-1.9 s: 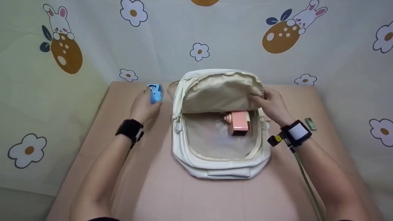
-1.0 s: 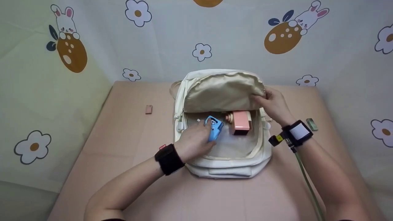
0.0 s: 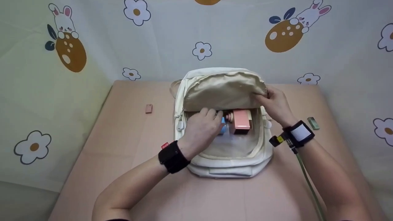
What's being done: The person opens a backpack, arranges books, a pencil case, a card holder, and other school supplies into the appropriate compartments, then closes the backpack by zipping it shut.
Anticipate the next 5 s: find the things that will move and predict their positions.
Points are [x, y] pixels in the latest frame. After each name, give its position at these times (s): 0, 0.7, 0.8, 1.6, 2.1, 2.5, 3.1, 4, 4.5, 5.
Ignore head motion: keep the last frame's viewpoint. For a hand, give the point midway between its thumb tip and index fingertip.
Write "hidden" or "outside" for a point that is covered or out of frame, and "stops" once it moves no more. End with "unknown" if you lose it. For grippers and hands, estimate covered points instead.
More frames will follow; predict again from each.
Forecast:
left hand: [218, 115] [214, 101] [216, 106] [216, 158] [211, 157] [213, 158] [185, 115] [182, 114] [181, 111] [181, 115]
right hand: [251, 95] [254, 103] [255, 105] [251, 154] [246, 155] [233, 156] [213, 150] [198, 139] [198, 140] unknown

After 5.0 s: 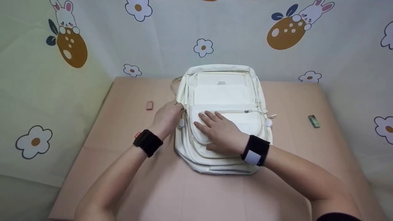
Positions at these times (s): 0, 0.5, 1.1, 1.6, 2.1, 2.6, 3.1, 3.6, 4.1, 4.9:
left hand: [182, 111] [181, 120] [181, 119] [181, 122] [182, 134] [182, 134] [182, 134] [183, 144] [186, 149] [185, 149]

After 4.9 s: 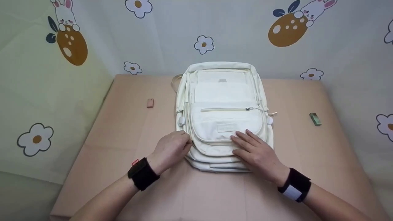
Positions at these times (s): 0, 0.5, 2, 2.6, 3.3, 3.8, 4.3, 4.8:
left hand: [185, 147] [190, 154] [196, 158] [207, 161] [209, 161] [211, 161] [225, 160] [213, 155]
right hand: [233, 154] [233, 152] [240, 154] [240, 151] [252, 150] stops

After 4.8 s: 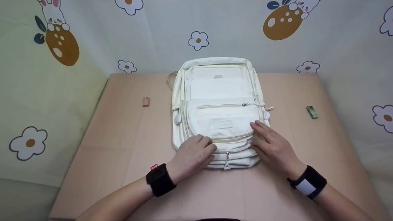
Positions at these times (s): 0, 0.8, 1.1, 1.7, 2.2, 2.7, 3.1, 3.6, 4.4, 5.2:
left hand: [211, 152] [205, 149] [206, 148] [206, 149] [206, 149] [225, 151] [221, 150] [215, 149] [236, 148] [243, 145]
right hand: [251, 147] [238, 155] [227, 158] [237, 153] [251, 151] [252, 151] [251, 150] [258, 145] [260, 140] [264, 134]

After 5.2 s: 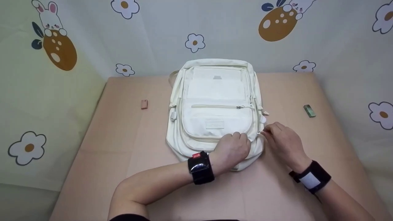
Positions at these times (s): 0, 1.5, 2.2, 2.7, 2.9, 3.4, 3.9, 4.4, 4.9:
left hand: [241, 145] [253, 138] [252, 140] [252, 140] [250, 143] [241, 135] [232, 131] [233, 126] [233, 125]
right hand: [262, 134] [261, 119] [259, 103] [257, 99] [256, 100] [257, 101] [251, 108] [252, 104] [254, 104]

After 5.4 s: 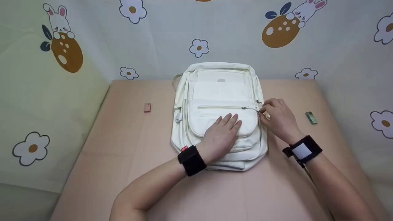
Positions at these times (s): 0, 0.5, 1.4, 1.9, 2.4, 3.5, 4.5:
right hand: [259, 115] [259, 117] [260, 123] [260, 128] [260, 129] [253, 141] [247, 144]

